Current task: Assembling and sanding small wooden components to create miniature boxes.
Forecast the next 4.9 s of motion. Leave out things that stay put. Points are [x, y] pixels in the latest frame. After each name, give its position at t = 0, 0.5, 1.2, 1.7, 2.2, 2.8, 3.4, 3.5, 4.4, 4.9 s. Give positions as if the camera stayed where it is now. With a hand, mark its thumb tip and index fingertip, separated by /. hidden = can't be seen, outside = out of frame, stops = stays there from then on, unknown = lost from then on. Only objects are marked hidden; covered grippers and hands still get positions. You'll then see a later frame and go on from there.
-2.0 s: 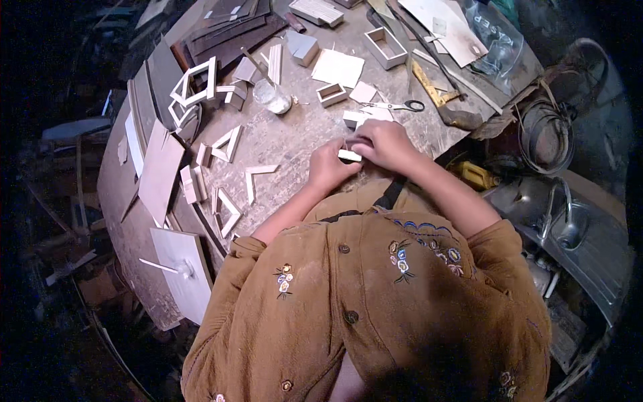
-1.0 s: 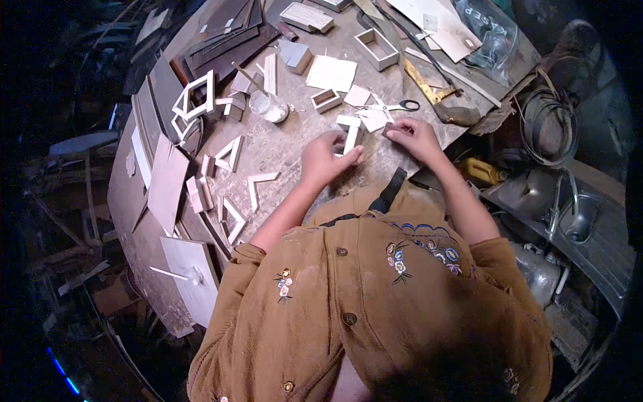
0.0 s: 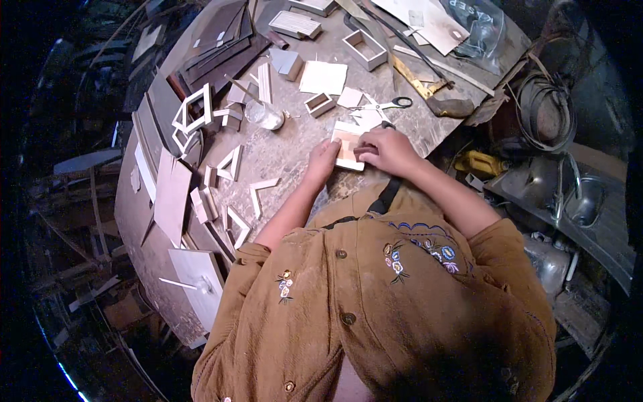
rolled dark brown sandpaper: [365, 151] [373, 122] [394, 122] [382, 131] [375, 122] [376, 128] [360, 130] [355, 131] [363, 129] [366, 129]
left hand: [337, 140]/[344, 145] [339, 142]/[347, 144] [348, 163]/[345, 137] [341, 154]/[337, 136] [349, 165]/[326, 130] [339, 169]/[338, 129] [354, 172]/[335, 137] [355, 173]/[340, 141] [342, 171]/[350, 139] [342, 171]/[348, 135]
right hand: [362, 155]/[365, 142] [370, 126]/[373, 117] [386, 127]/[390, 121] [375, 137]/[378, 131] [371, 128]/[374, 120] [370, 135]/[374, 129] [353, 134]/[356, 129] [350, 137]/[353, 132] [359, 137]/[358, 131] [368, 135]/[365, 130]

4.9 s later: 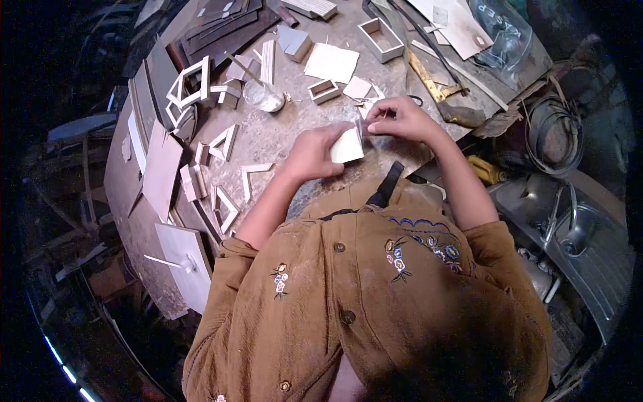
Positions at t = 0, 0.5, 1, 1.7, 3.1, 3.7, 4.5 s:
U-shaped wooden box piece with checkered panel: [347, 144] [341, 134] [342, 134] [344, 135] [322, 134] [294, 143] [284, 123]
rolled dark brown sandpaper: [370, 125] [374, 121] [363, 133] [360, 113] [344, 111] [319, 128] [329, 102]
left hand: [339, 165]/[350, 128] [344, 160]/[328, 112] [346, 158]/[328, 109] [351, 159]/[320, 109] [276, 114]/[303, 116] [244, 129]/[276, 140] [226, 120]/[262, 134]
right hand: [371, 131]/[369, 125] [371, 128]/[373, 124] [361, 142]/[364, 133] [354, 121]/[358, 109] [340, 114]/[336, 91] [316, 136]/[302, 103] [328, 108]/[311, 79]

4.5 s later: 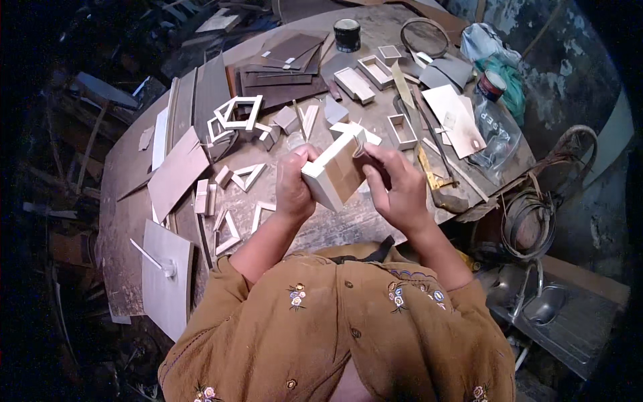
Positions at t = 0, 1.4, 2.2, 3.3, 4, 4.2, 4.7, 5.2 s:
U-shaped wooden box piece with checkered panel: [336, 169] [349, 180] [353, 180] [362, 185] [369, 190] [363, 193] stops
rolled dark brown sandpaper: [373, 164] [379, 195] [390, 182] [396, 193] [406, 192] [391, 205] [400, 206] [401, 203]
left hand: [299, 150]/[314, 172] [353, 193]/[349, 152] [350, 195]/[352, 154] [356, 198]/[366, 166] [359, 204]/[375, 169] [355, 201]/[366, 163] [344, 192]/[358, 156] [350, 195]/[363, 162]
right hand: [369, 168]/[368, 145] [372, 201]/[370, 181] [383, 185]/[383, 167] [387, 200]/[388, 181] [393, 200]/[395, 182] [387, 207]/[386, 188] [392, 213]/[389, 193] [394, 211]/[392, 190]

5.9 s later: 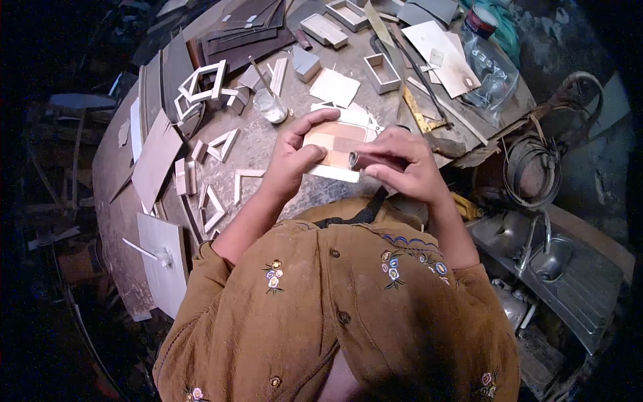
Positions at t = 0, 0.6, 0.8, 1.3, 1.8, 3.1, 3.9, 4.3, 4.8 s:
U-shaped wooden box piece with checkered panel: [335, 147] [331, 145] [337, 144] [341, 145] [341, 138] [349, 157] [346, 138] [336, 142] [338, 136]
rolled dark brown sandpaper: [376, 162] [368, 160] [368, 146] [371, 125] [383, 132] [375, 135] [384, 129] [349, 158] [362, 135]
left hand: [320, 152]/[336, 114] [317, 154]/[330, 115] [324, 155]/[334, 109] [339, 166]/[328, 95] [341, 159]/[311, 89] [344, 180]/[336, 103] [351, 166]/[326, 134] [338, 162]/[322, 144] [331, 159]/[325, 145]
right hand: [371, 173]/[363, 151] [361, 169]/[354, 147] [363, 150]/[362, 132] [364, 128]/[366, 112] [374, 135]/[378, 119] [376, 133]/[361, 127] [383, 119]/[370, 113] [344, 166]/[345, 141] [357, 141]/[358, 126]

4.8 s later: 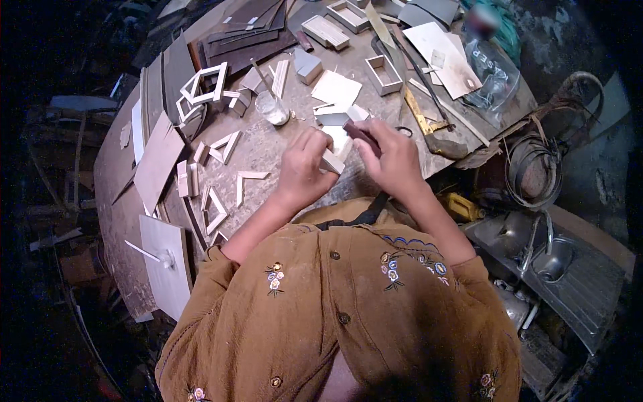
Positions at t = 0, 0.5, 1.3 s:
rolled dark brown sandpaper: [363, 138] [355, 148] [396, 121]
left hand: [332, 161]/[326, 147] [337, 164]/[319, 144] [332, 157]/[312, 137]
right hand: [358, 143]/[359, 129] [348, 153]/[350, 139] [387, 122]/[392, 107]

